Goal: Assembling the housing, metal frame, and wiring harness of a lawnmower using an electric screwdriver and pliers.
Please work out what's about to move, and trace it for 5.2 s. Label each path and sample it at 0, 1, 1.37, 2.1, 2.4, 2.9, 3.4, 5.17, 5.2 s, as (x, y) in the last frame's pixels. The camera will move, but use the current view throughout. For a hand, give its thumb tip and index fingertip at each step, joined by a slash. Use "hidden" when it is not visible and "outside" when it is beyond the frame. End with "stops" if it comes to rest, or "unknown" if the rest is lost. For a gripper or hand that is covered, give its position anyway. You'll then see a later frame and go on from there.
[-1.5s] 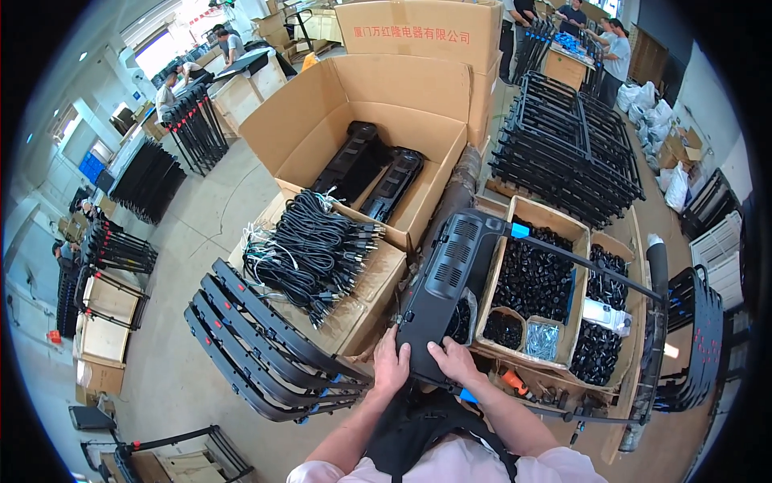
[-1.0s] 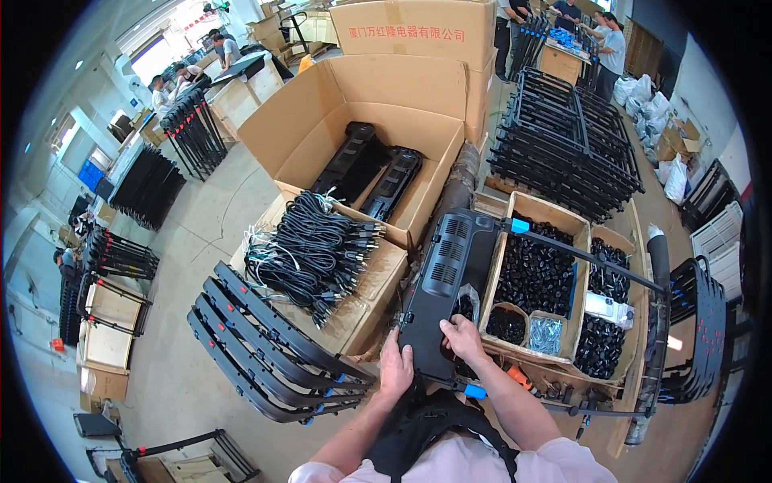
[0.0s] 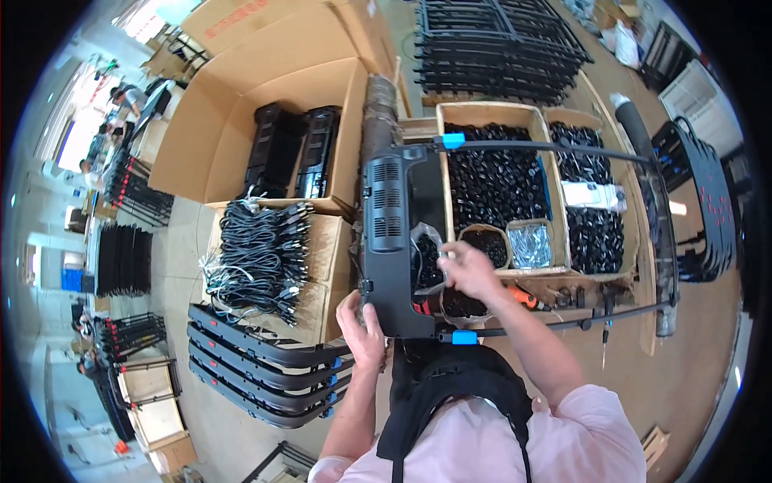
orange electric screwdriver: (523, 297) (523, 297) (519, 299) (541, 318) (553, 371) (560, 355) (520, 331) (376, 225) (376, 225)
handful of small black screws: hidden hidden hidden (475, 303) (488, 303) (484, 315) (462, 304) hidden hidden
left hand: (371, 307)/(362, 295) (452, 313)/(459, 308) (465, 309)/(460, 305) (485, 299)/(477, 307) (494, 287)/(500, 305) (474, 290)/(499, 291) (444, 284)/(465, 276) (419, 276)/(434, 271) (419, 276)/(434, 271)
right hand: (442, 261)/(445, 254) (512, 344)/(506, 348) (503, 300)/(496, 301) (539, 311)/(536, 304) (536, 366)/(548, 351) (532, 357)/(552, 329) (498, 336)/(508, 306) (365, 241)/(360, 223) (365, 242)/(360, 224)

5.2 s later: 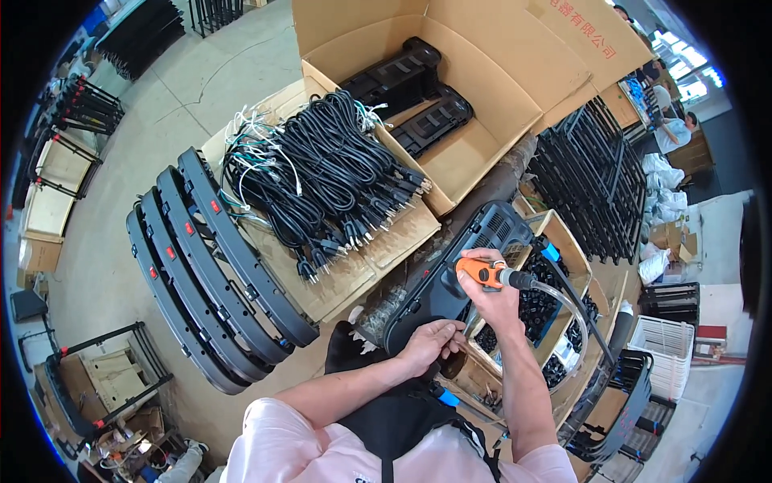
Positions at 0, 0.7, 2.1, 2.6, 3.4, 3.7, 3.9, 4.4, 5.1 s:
orange electric screwdriver: (485, 274) (513, 386) (464, 416) (460, 411) (458, 429) (455, 427) (450, 418) (432, 403) (452, 403)
handful of small black screws: hidden (438, 355) hidden hidden (403, 389) (402, 388) (397, 390) hidden hidden
left hand: (452, 324)/(463, 328) (443, 328)/(451, 337) (403, 377)/(411, 384) (406, 377)/(412, 382) (411, 368)/(415, 377) (408, 368)/(416, 376) (402, 369)/(414, 378) (396, 370)/(409, 376) (400, 356)/(409, 361)
right hand: (462, 275)/(470, 256) (489, 387)/(512, 361) (442, 412)/(457, 395) (439, 407)/(451, 389) (436, 426)/(453, 408) (433, 423)/(449, 405) (428, 414)/(443, 394) (413, 398)/(421, 381) (426, 401)/(440, 381)

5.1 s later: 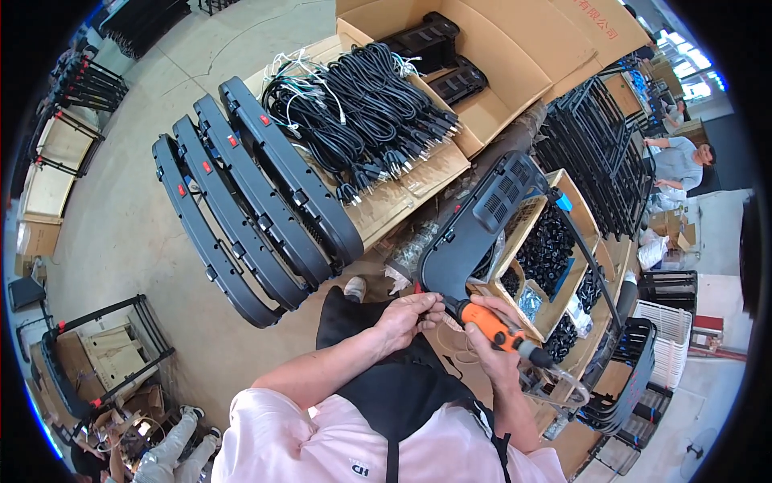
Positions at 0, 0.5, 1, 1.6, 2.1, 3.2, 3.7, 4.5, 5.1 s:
orange electric screwdriver: (493, 327) (507, 315) (491, 275) (478, 264) (505, 279) (600, 242) (587, 193) (585, 189) (591, 187)
handful of small black screws: hidden (437, 297) (438, 299) hidden hidden (537, 237) (533, 227) (527, 214) (532, 200)
left hand: (431, 294)/(439, 299) (440, 270)/(450, 277) (440, 278)/(453, 285) (440, 277)/(444, 283) (431, 256)/(436, 270) (540, 216)/(548, 222) (532, 222)/(535, 229) (528, 194)/(535, 201) (530, 178)/(539, 186)
right hand: (467, 327)/(481, 304) (483, 313)/(498, 287) (468, 275)/(480, 248) (453, 264)/(460, 247) (477, 279)/(497, 249) (585, 237)/(595, 222) (575, 188)/(581, 178) (570, 186)/(575, 174) (577, 183)/(583, 170)

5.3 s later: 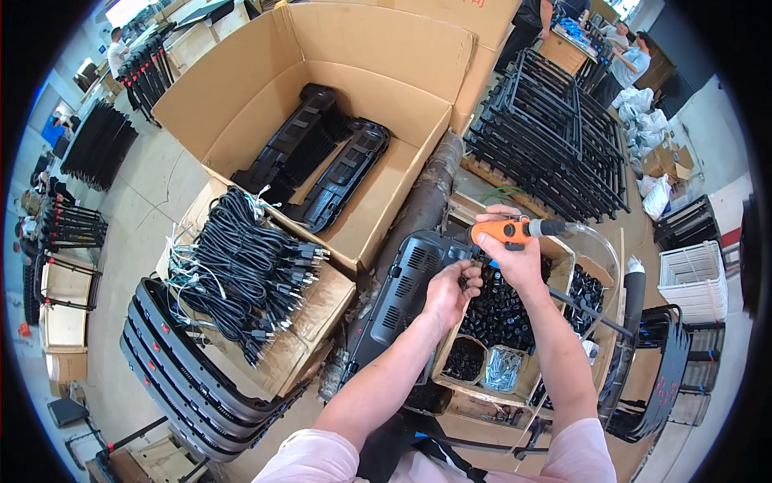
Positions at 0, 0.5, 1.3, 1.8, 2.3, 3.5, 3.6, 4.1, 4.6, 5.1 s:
black vented housing on metal tube frame: (392, 309) (392, 309) (392, 309) (392, 309) (392, 309) (392, 309) (392, 309) (392, 309) (394, 329) (384, 331)
orange electric screwdriver: (505, 231) (480, 218) (491, 251) (481, 256) (440, 235) (535, 386) (545, 441) outside (474, 417) (468, 398)
handful of small black screws: (462, 283) (450, 282) (431, 281) (426, 282) (437, 320) (425, 378) (434, 386) hidden hidden hidden
left hand: (455, 261)/(471, 264) (457, 278)/(464, 283) (419, 257)/(432, 259) (413, 259)/(425, 258) (429, 299)/(445, 300) (428, 361)/(443, 367) (440, 370)/(452, 378) (452, 394)/(451, 391) (454, 436)/(430, 428) (452, 426)/(427, 424)
right hand: (481, 238)/(490, 211) (457, 231)/(461, 213) (467, 260)/(473, 229) (456, 267)/(460, 233) (418, 247)/(425, 217) (512, 382)/(537, 351) (527, 434)/(553, 408) outside (481, 419)/(477, 414) (447, 459)/(443, 460)

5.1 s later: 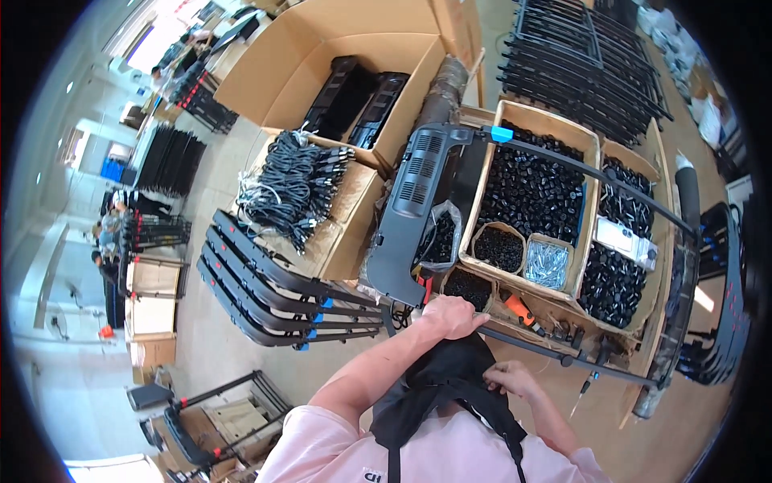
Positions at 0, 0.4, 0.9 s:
left hand: (487, 318)/(465, 321) (488, 330)/(482, 317) (457, 307)/(469, 313)
right hand: (489, 370)/(487, 375) (578, 180)/(579, 173) (548, 144)/(559, 149)

